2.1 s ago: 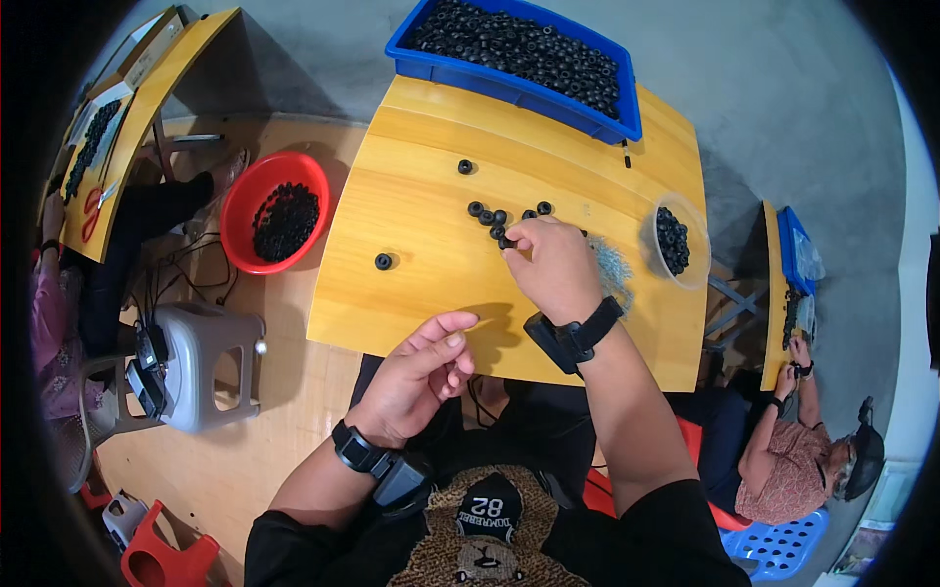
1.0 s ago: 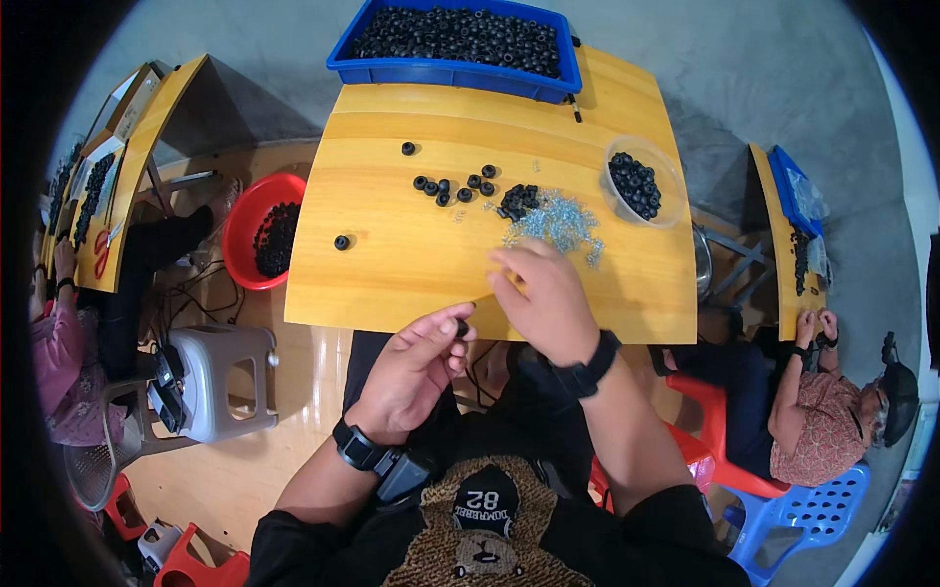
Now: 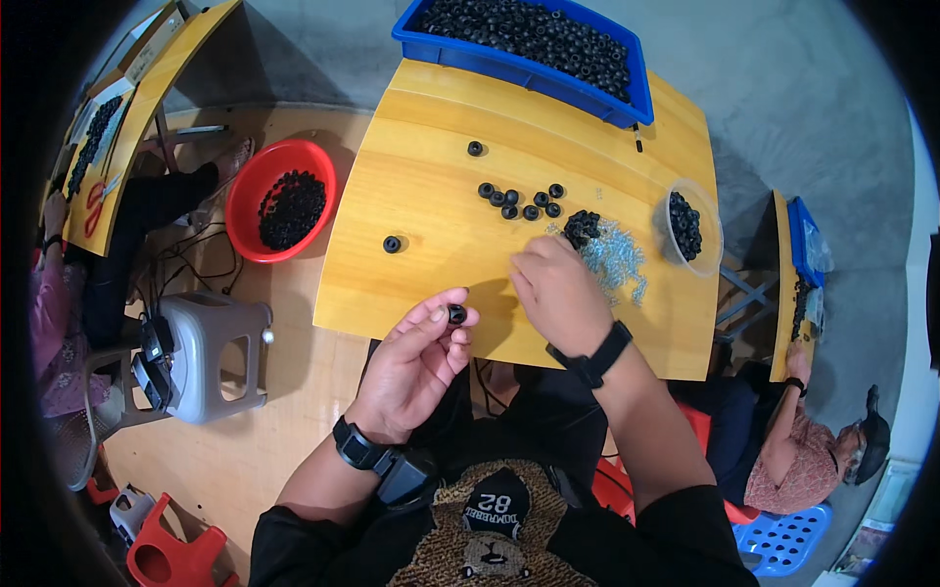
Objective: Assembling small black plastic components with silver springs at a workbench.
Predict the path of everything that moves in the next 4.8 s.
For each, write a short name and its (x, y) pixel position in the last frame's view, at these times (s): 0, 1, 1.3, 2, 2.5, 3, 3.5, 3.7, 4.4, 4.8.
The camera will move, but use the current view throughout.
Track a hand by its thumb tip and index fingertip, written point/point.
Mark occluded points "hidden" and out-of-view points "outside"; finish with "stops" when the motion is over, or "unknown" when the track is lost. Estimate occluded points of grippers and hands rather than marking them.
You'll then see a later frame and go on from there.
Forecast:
round black plastic shell: (457, 313) (526, 376) (528, 388) (521, 379) (529, 384) (532, 387) (526, 386) (524, 386) (507, 370) (497, 352)
small silver spring: hidden hidden hidden (545, 392) (542, 393) (538, 400) (538, 396) (534, 397) (509, 370) (500, 353)
left hand: (436, 315)/(458, 295) (509, 386)/(529, 359) (508, 395)/(530, 367) (501, 383)/(519, 361) (511, 383)/(526, 368) (513, 387)/(533, 375) (506, 381)/(525, 374) (505, 381)/(526, 373) (485, 367)/(502, 356) (477, 349)/(495, 340)
right hand: (524, 282)/(522, 278) (579, 350)/(578, 340) (573, 373)/(572, 364) (555, 398)/(548, 389) (558, 397)/(548, 383) (550, 402)/(540, 384) (556, 403)/(552, 390) (553, 405)/(549, 395) (592, 285)/(592, 283) (571, 245)/(572, 246)

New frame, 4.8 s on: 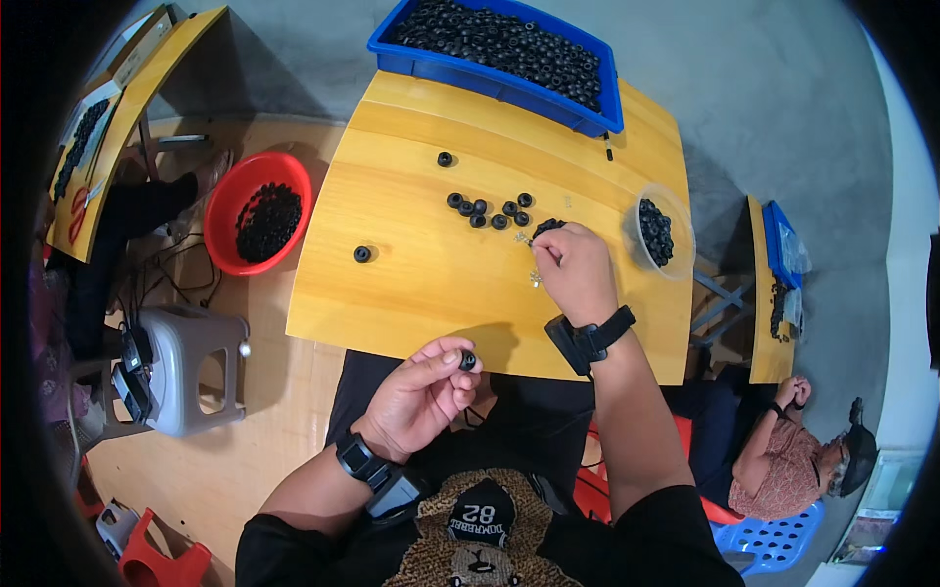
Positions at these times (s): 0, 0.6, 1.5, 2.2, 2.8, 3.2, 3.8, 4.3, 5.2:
round black plastic shell: (467, 360) (472, 359) (496, 375) (508, 397) (512, 400) (516, 402) stops
small silver spring: (470, 361) (476, 360) (500, 375) (511, 397) hidden hidden hidden hidden hidden
small black plastic plunger: hidden (525, 256) (532, 374) (528, 406) (528, 398) (530, 403) stops
left hand: (447, 357)/(464, 348) (453, 355)/(470, 347) (478, 370)/(492, 363) (489, 393)/(506, 384) (494, 395)/(510, 386) stops
right hand: (541, 253)/(541, 254) (531, 267)/(534, 260) (527, 383)/(529, 369) (531, 416)/(528, 402) (532, 408)/(535, 395) (536, 412)/(539, 400) (535, 413)/(538, 400) stops

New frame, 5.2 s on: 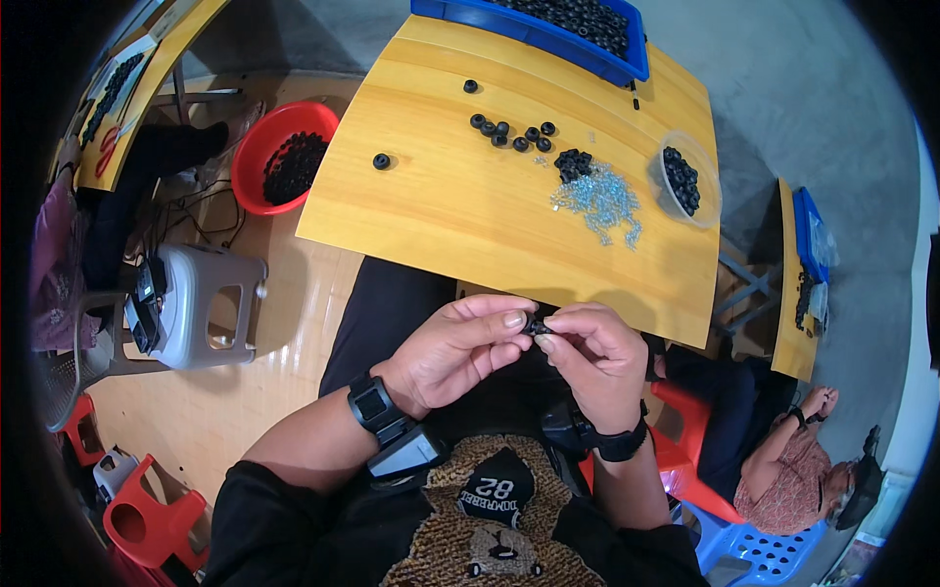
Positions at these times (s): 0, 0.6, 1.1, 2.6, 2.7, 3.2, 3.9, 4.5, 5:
round black plastic shell: (530, 324) (529, 323) (530, 331) (526, 348) (528, 351) (531, 391) (527, 422) (524, 395) (524, 399)
small black plastic plunger: (540, 327) (540, 324) (538, 333) (535, 350) (537, 354) hidden hidden hidden hidden
left hand: (506, 315)/(527, 307) (506, 316)/(527, 306) (505, 325)/(528, 311) (515, 359)/(527, 326) (515, 361)/(527, 327) (523, 400)/(528, 339) (519, 428)/(515, 373) (519, 398)/(530, 347) (514, 402)/(526, 358)
right hand: (545, 345)/(549, 327) (543, 341)/(549, 322) (541, 349)/(549, 332) (543, 364)/(553, 349) (546, 366)/(555, 350) (537, 412)/(532, 375) (526, 450)/(520, 420) (523, 420)/(508, 394) (524, 425)/(515, 400)

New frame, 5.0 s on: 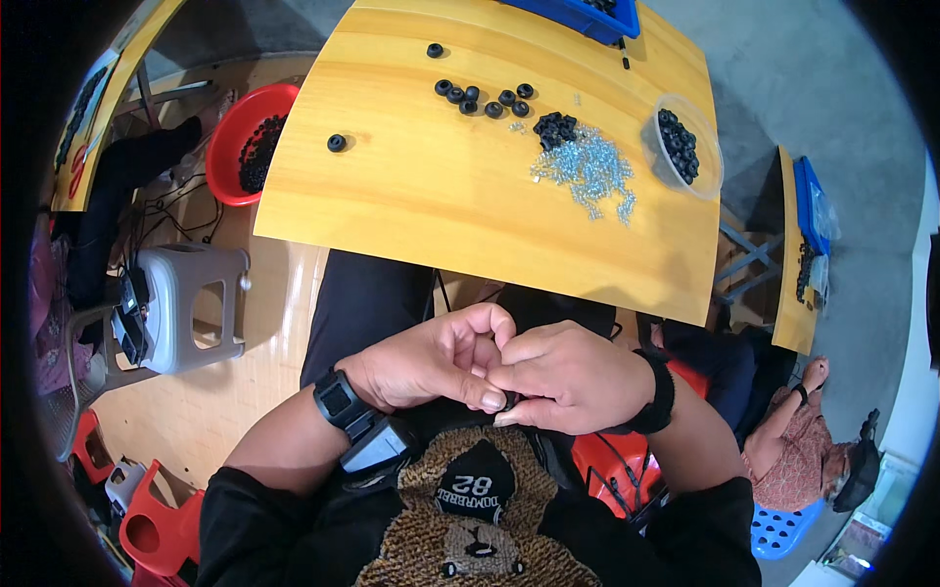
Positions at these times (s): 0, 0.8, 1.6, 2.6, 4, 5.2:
round black plastic shell: (505, 399) (510, 379) (510, 389) (489, 346) (491, 330) (519, 309)
left hand: (494, 403)/(508, 352) (493, 373)/(491, 325) (497, 403)/(512, 352) (467, 344)/(488, 327) (462, 313)/(492, 328) (497, 312)/(528, 302)
right hand: (506, 428)/(495, 401) (499, 395)/(488, 357) (506, 419)/(507, 396) (490, 369)/(477, 327) (501, 354)/(499, 320) (474, 327)/(482, 260)

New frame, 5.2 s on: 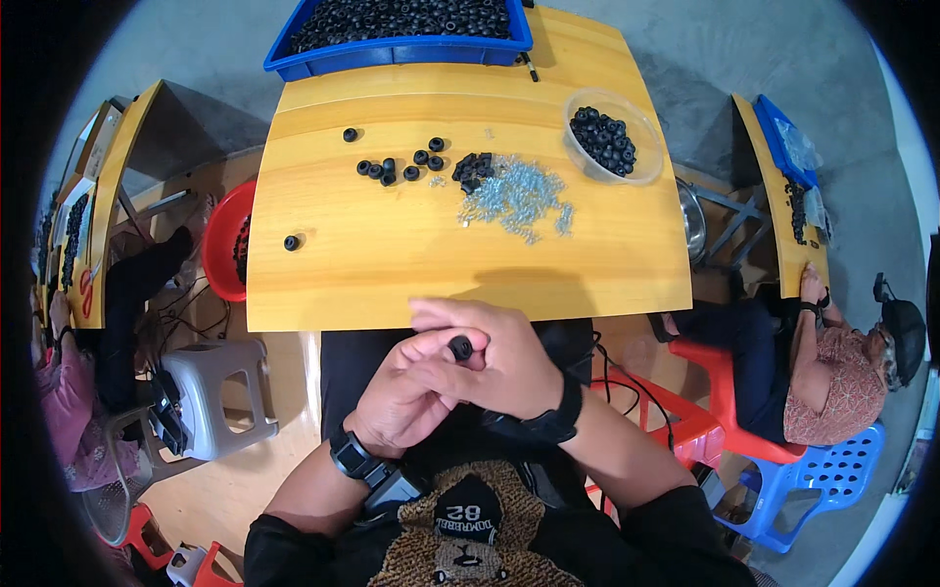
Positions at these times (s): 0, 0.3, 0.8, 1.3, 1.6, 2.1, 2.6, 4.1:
round black plastic shell: (460, 348) (454, 347) (460, 356) (516, 289) (638, 129) hidden hidden hidden
round black plastic shell: (411, 173) (411, 173) (411, 173) (411, 173) (411, 173) (411, 173) (415, 174) (457, 355)
left hand: (437, 357)/(472, 339) (433, 345)/(471, 334) (437, 357)/(469, 357) (445, 342)/(480, 325) (424, 326)/(455, 307) (354, 290)/(381, 277) (366, 287)/(391, 280) (445, 360)/(465, 340)
right hand: (425, 373)/(421, 313) (466, 367)/(453, 323) (467, 375)/(458, 347) (522, 306)/(519, 278) (659, 160)/(655, 154) (441, 202)/(444, 193) (424, 177)/(420, 175) (473, 372)/(451, 341)

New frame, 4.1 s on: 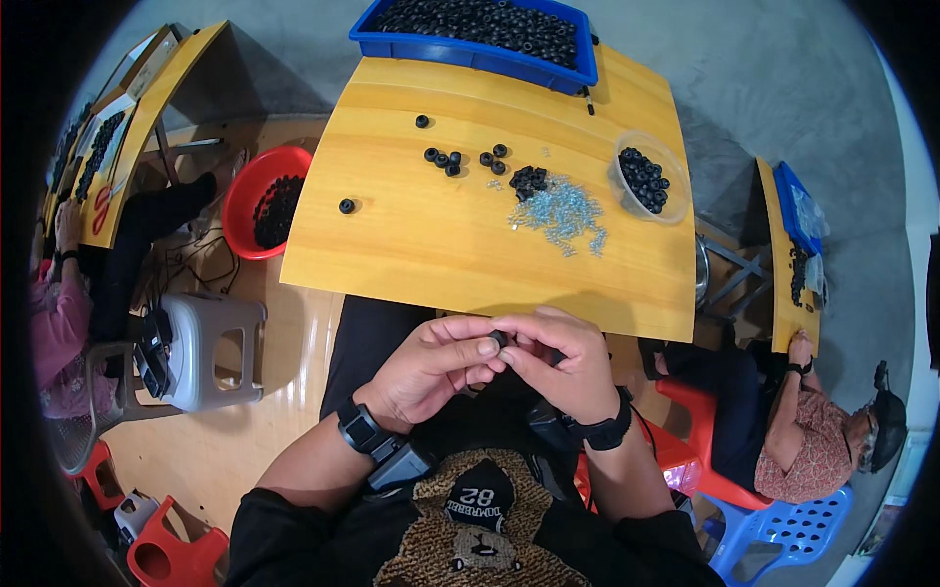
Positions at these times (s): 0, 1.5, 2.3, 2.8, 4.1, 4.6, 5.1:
round black plastic shell: (498, 339) (507, 342) (486, 320) (470, 295) (484, 307) (493, 335) (491, 332)
small silver spring: hidden hidden hidden hidden (531, 286) (500, 341) hidden
left hand: (482, 344)/(502, 330) (489, 342)/(503, 333) (468, 316)/(482, 322) (452, 295)/(465, 302) (465, 306)/(482, 301) (472, 334)/(490, 326) (474, 328)/(491, 324)
right hand: (507, 358)/(495, 325) (508, 357)/(507, 329) (489, 338)/(488, 310) (562, 177)/(561, 176) (537, 297)/(541, 289) (509, 351)/(513, 341) (509, 347)/(503, 330)

